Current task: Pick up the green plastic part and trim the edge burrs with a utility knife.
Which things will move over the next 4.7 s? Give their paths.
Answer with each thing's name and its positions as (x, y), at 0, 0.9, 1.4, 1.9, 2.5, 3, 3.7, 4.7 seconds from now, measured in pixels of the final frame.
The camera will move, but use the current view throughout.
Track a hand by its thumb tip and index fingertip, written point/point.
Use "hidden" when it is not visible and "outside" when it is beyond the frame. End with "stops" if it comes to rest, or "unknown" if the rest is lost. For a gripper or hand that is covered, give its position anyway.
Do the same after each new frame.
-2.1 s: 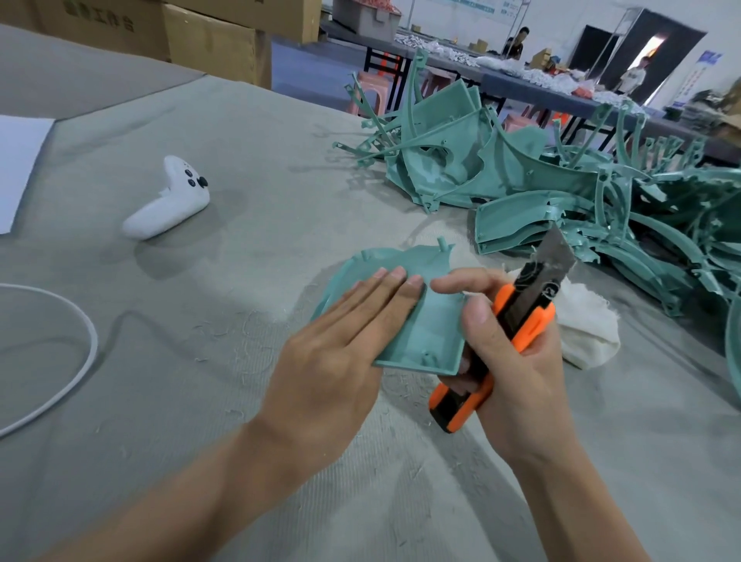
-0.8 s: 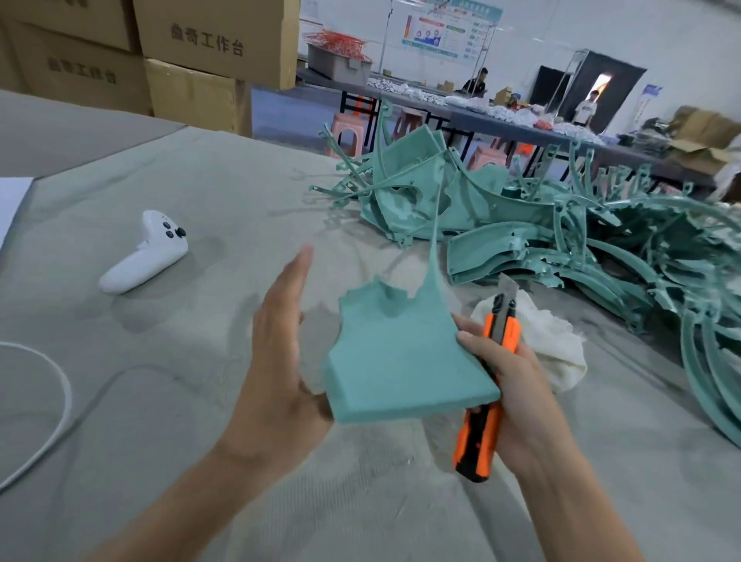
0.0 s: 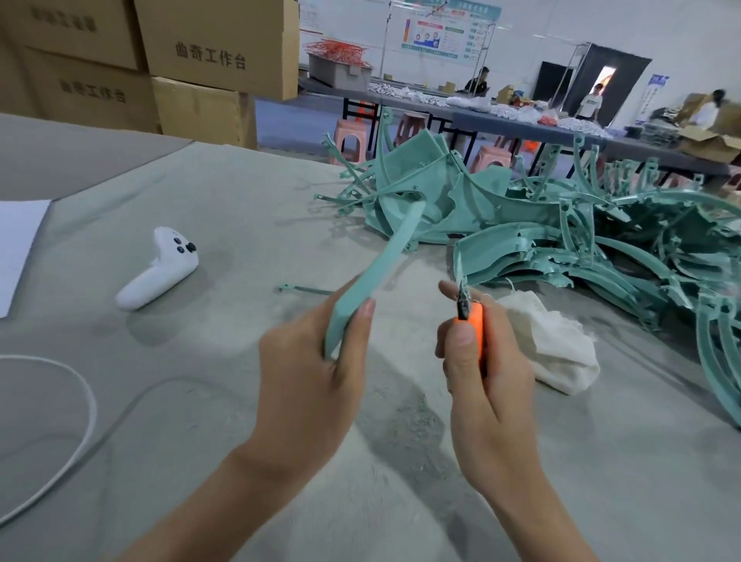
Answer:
green plastic panel with a thin arm: (370, 276) (362, 225) (374, 255) (380, 266) (382, 280) (384, 279) (392, 291) (416, 308)
orange and black utility knife: (472, 324) (406, 262) (406, 315) (412, 325) (429, 305) (427, 312) (438, 317) (465, 303)
left hand: (360, 299)/(363, 334) (367, 257)/(361, 268) (391, 309)/(408, 309) (396, 313)/(368, 326) (378, 298)/(376, 311) (384, 300)/(380, 307) (381, 316)/(380, 324) (401, 330)/(403, 308)
right hand: (469, 317)/(437, 290) (377, 236)/(402, 290) (383, 295)/(399, 340) (387, 304)/(407, 345) (407, 286)/(417, 340) (410, 292)/(421, 344) (425, 292)/(432, 340) (454, 280)/(448, 326)

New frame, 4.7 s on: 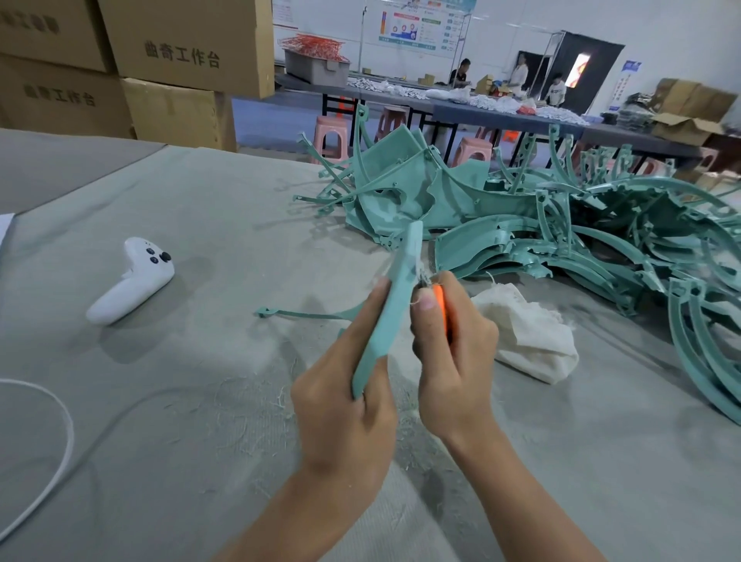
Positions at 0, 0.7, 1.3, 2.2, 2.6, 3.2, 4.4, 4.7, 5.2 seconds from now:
green plastic panel with a thin arm: (391, 311) (398, 317) (400, 316) (379, 294) (370, 279) (365, 282) (358, 279) (354, 281) (368, 293)
orange and black utility knife: (438, 304) (450, 294) (487, 255) (425, 307) (421, 317) (411, 331) (459, 313) (387, 332) (409, 312)
left hand: (377, 333)/(379, 310) (377, 356)/(390, 328) (388, 347)/(403, 311) (360, 320)/(361, 268) (335, 317)/(341, 251) (341, 305)/(344, 263) (333, 313)/(338, 262) (338, 311)/(340, 282) (346, 313)/(352, 279)
right hand: (425, 282)/(423, 328) (439, 274)/(435, 324) (481, 259)/(472, 308) (409, 290)/(414, 338) (398, 300)/(413, 342) (393, 305)/(406, 348) (402, 289)/(412, 254) (361, 309)/(379, 358) (387, 293)/(389, 350)

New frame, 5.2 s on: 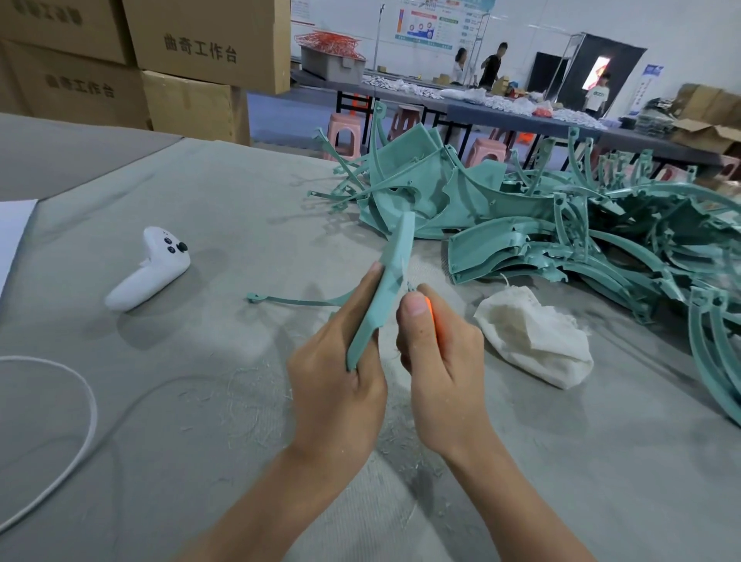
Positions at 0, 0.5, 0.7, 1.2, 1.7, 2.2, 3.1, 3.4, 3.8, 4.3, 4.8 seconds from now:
orange and black utility knife: (428, 311) (414, 332) (425, 322) (432, 331) (453, 306) (435, 318) (435, 324) (443, 315) (427, 330) (450, 304) (461, 322)
left hand: (364, 309)/(370, 276) (366, 322)/(352, 330) (361, 314)/(368, 302) (353, 309)/(359, 259) (362, 326)/(372, 256) (355, 328)/(373, 261) (344, 331)/(364, 259) (346, 329)/(365, 264) (351, 323)/(363, 261) (349, 334)/(370, 267) (349, 339)/(364, 263)
right hand: (407, 291)/(406, 347) (395, 303)/(412, 360) (408, 296)/(414, 354) (411, 304)/(428, 355) (435, 281)/(440, 339) (419, 298)/(428, 354) (414, 300)/(430, 355) (422, 291)/(436, 347) (406, 306)/(425, 360) (425, 279)/(438, 339) (429, 286)/(433, 333)

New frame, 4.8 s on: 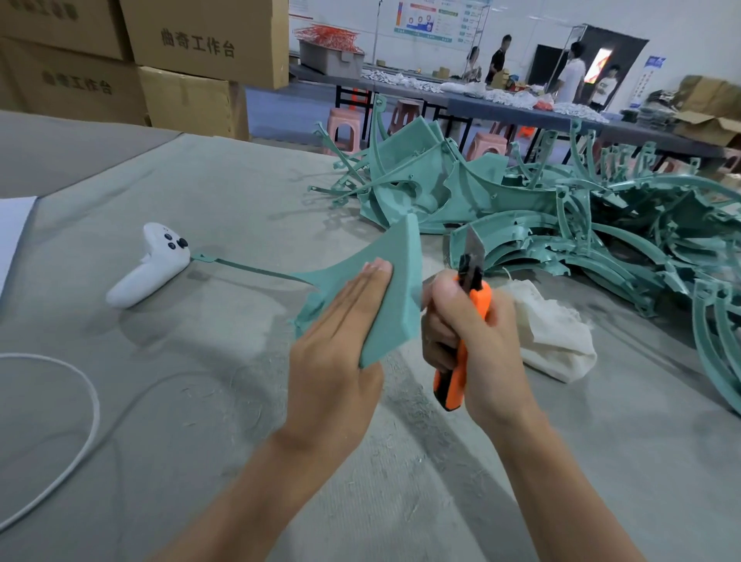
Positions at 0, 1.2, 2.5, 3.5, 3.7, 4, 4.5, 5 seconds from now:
green plastic panel with a thin arm: (388, 287) (371, 272) (376, 278) (402, 292) (424, 299) (463, 328) (388, 288) (394, 287)
orange and black utility knife: (465, 315) (430, 318) (415, 310) (452, 297) (461, 261) (500, 245) (461, 315) (493, 306)
left hand: (352, 334)/(367, 257) (341, 309)/(347, 245) (351, 305)/(353, 254) (364, 330)/(375, 257) (373, 348)/(395, 270) (412, 365)/(445, 293) (350, 338)/(370, 260) (351, 337)/(368, 264)
right hand: (433, 278)/(437, 327) (410, 295)/(420, 349) (398, 296)/(412, 348) (432, 272)/(436, 330) (459, 263)/(460, 322) (506, 251)/(500, 309) (405, 290)/(432, 338) (454, 280)/(447, 263)

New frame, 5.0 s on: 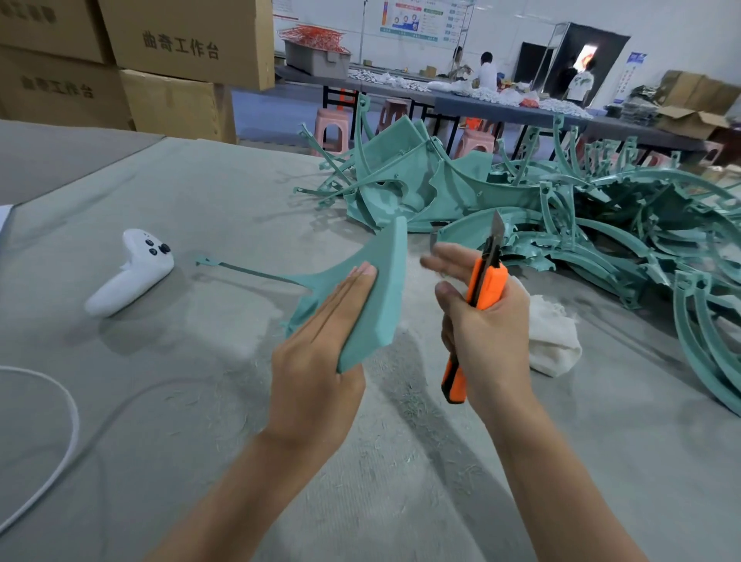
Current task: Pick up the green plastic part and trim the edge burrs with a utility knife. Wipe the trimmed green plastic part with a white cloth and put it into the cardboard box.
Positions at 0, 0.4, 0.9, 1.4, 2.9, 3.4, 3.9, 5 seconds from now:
green plastic panel with a thin arm: (376, 287) (376, 291) (369, 290) (371, 294) (394, 303) (389, 289) (380, 331) (277, 245)
orange and black utility knife: (477, 304) (454, 317) (460, 314) (462, 314) (512, 448) stops
white cloth: (550, 334) (550, 334) (550, 334) (550, 334) (525, 314) (557, 256) (356, 279) (373, 170)
left hand: (334, 339)/(350, 265) (331, 337)/(359, 262) (329, 347)/(354, 264) (341, 334)/(364, 264) (359, 328)/(374, 274) (355, 320)/(366, 265) (386, 334)/(414, 371) (263, 242)/(261, 203)
right hand: (438, 279)/(430, 262) (395, 295)/(419, 326) (407, 301)/(402, 312) (412, 306)/(427, 321) (496, 347)/(497, 350) (565, 270)/(564, 278) (444, 239)/(410, 292) (390, 209)/(388, 252)

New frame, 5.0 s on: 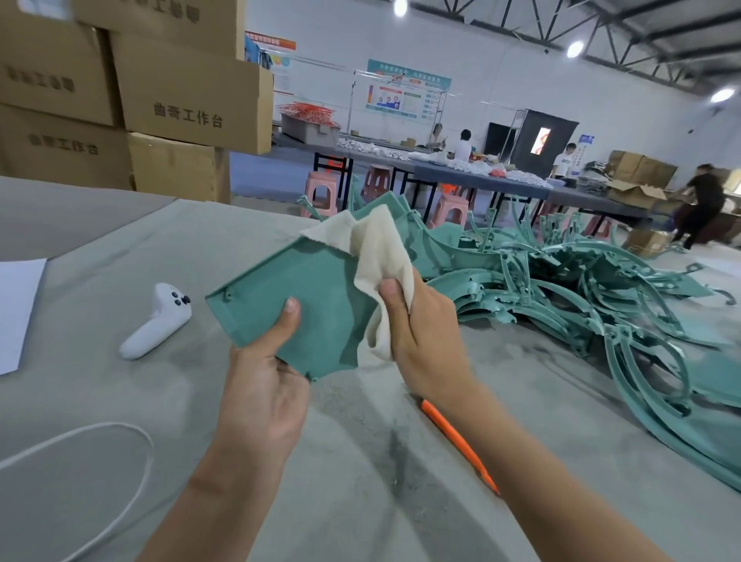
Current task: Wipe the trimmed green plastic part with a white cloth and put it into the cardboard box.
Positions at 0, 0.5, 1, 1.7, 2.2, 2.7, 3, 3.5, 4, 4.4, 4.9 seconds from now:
green plastic panel with a thin arm: (303, 301) (272, 304) (246, 304) (325, 390) (334, 392) (369, 493) (363, 467) (351, 441) (357, 416) (310, 410) (301, 423)
white cloth: (376, 261) (349, 295) (463, 318) (480, 359) (601, 260) (320, 347) (325, 324) (434, 292) (390, 321) (450, 303) (366, 398)
left hand: (296, 300)/(291, 271) (257, 309)/(247, 273) (215, 308)/(223, 283) (232, 328)/(323, 394) (301, 342)/(310, 326) (336, 356)/(365, 349) (345, 363)/(371, 352) (339, 387)/(331, 364) (353, 368)/(359, 363) (273, 368)/(275, 362) (265, 373)/(274, 379)
right hand: (383, 278)/(381, 307) (383, 311)/(365, 254) (492, 329)/(471, 315) (514, 330)/(495, 332) (626, 259)/(616, 242) (328, 343)/(314, 320) (331, 296)/(354, 356) (439, 239)/(456, 303) (383, 293)/(417, 361) (476, 271)/(444, 309) (357, 433)/(397, 428)

